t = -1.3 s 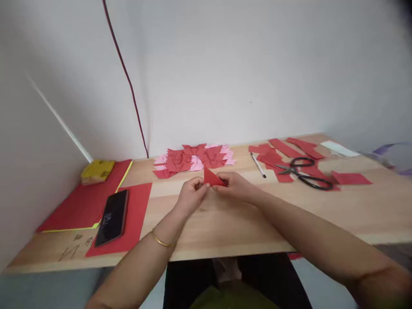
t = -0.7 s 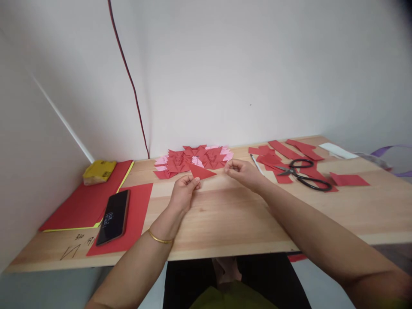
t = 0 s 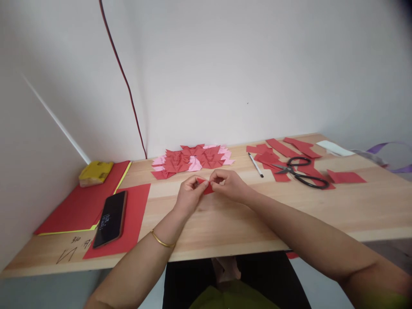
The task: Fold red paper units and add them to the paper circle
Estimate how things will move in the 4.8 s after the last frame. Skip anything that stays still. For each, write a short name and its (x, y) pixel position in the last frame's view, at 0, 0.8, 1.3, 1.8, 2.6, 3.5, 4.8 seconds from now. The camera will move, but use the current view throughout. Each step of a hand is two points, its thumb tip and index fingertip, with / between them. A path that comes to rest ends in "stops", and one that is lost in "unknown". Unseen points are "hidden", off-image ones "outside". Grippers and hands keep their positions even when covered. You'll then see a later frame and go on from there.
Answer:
small folded red paper triangle: (206, 186) (205, 181) (207, 184) (211, 174) (205, 176) (204, 178) (204, 181)
left hand: (208, 183)/(206, 184) (196, 175)/(196, 173) (203, 184)/(206, 186) (190, 176)/(191, 178) (201, 179)/(203, 181) (206, 187)/(207, 178) (197, 177)/(195, 178)
right hand: (213, 185)/(212, 186) (214, 179)/(216, 181) (216, 182)/(214, 186) (221, 172)/(225, 174) (215, 178)/(217, 178) (214, 180)/(218, 183) (218, 175)/(218, 174)

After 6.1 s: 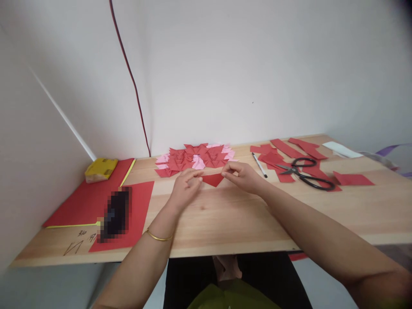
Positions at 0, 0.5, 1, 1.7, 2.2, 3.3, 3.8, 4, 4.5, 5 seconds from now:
small folded red paper triangle: (214, 179) (212, 183) (210, 180) (206, 178) (205, 175) (213, 192) (208, 185) (204, 186) (212, 188) (207, 187)
left hand: (201, 179)/(205, 173) (196, 183)/(198, 187) (206, 179)/(206, 179) (210, 183)/(210, 182) (207, 180)/(206, 181) (212, 185)/(211, 187) (206, 179)/(203, 182) (203, 177)/(201, 180) (211, 182)/(209, 188) (206, 179)/(205, 185)
right hand: (224, 173)/(225, 177) (223, 176)/(225, 180) (220, 173)/(223, 177) (219, 174)/(221, 181) (221, 174)/(223, 179) (214, 184)/(214, 182) (218, 180)/(221, 182) (217, 184)/(220, 186) (218, 187)/(220, 188) (214, 185)/(216, 185)

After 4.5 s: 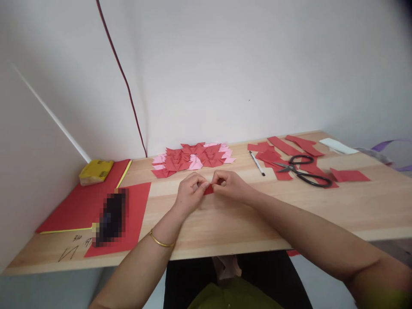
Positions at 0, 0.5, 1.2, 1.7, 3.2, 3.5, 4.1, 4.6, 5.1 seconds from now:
small folded red paper triangle: (209, 189) (204, 188) (215, 186) (216, 189) (207, 183) (210, 186) (213, 188) (206, 185) (212, 180)
left hand: (208, 183)/(206, 188) (203, 180)/(202, 185) (205, 186)/(203, 189) (209, 189)/(212, 181) (195, 172)/(202, 174) (205, 182)/(204, 182) (209, 187)/(211, 191) (202, 182)/(203, 185) (193, 184)/(196, 186)
right hand: (216, 187)/(217, 189) (211, 185)/(213, 185) (214, 177)/(217, 179) (214, 180)/(216, 184) (217, 176)/(222, 181) (217, 178)/(221, 182) (219, 187)/(220, 189) (218, 179)/(216, 177) (224, 173)/(226, 176)

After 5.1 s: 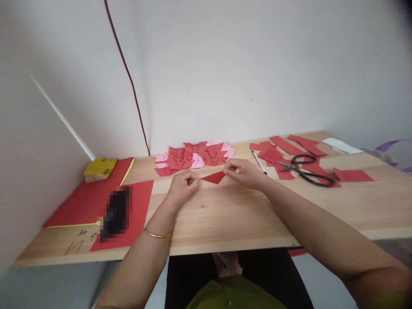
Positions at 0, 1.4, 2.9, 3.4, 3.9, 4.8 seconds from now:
small folded red paper triangle: (214, 178) (212, 182) (211, 190) (218, 184) stops
left hand: (196, 181)/(198, 184) (203, 180)/(202, 185) (197, 178)/(202, 175) (221, 205)/(223, 191) stops
right hand: (226, 171)/(228, 174) (229, 179)/(227, 180) (222, 184)/(221, 187) (228, 175)/(227, 175) (227, 179)/(228, 180) (226, 181)/(228, 182)

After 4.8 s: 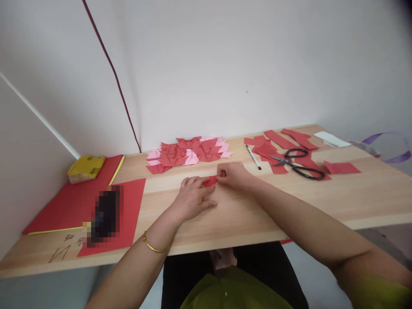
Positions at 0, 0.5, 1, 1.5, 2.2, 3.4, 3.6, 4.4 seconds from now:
left hand: (217, 205)/(216, 189) (218, 207)/(217, 189) (218, 207)/(218, 189) (218, 208)/(217, 189) (218, 208)/(217, 190) (200, 179)/(202, 181) (202, 179)/(204, 182) (196, 174)/(196, 180)
right hand: (221, 177)/(223, 179) (219, 175)/(221, 176) (220, 177)/(222, 179) (224, 170)/(225, 173) (220, 174)/(223, 176) (211, 182)/(210, 179) (211, 178)/(209, 181) (212, 173)/(213, 176)

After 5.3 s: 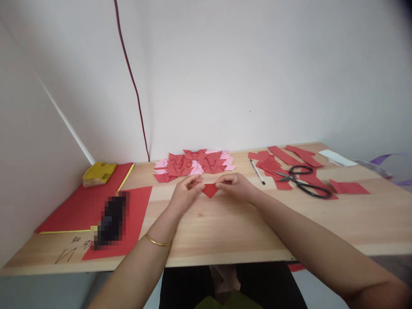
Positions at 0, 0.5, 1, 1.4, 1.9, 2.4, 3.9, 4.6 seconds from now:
small folded red paper triangle: (210, 190) (211, 187) (203, 184) (211, 191) (219, 195) (210, 183) stops
left hand: (204, 184)/(202, 176) (195, 184)/(193, 189) (200, 182)/(199, 186) (208, 188)/(208, 191) (212, 193)/(207, 200) (207, 187)/(203, 195) (202, 184)/(200, 186) (203, 184)/(201, 182)

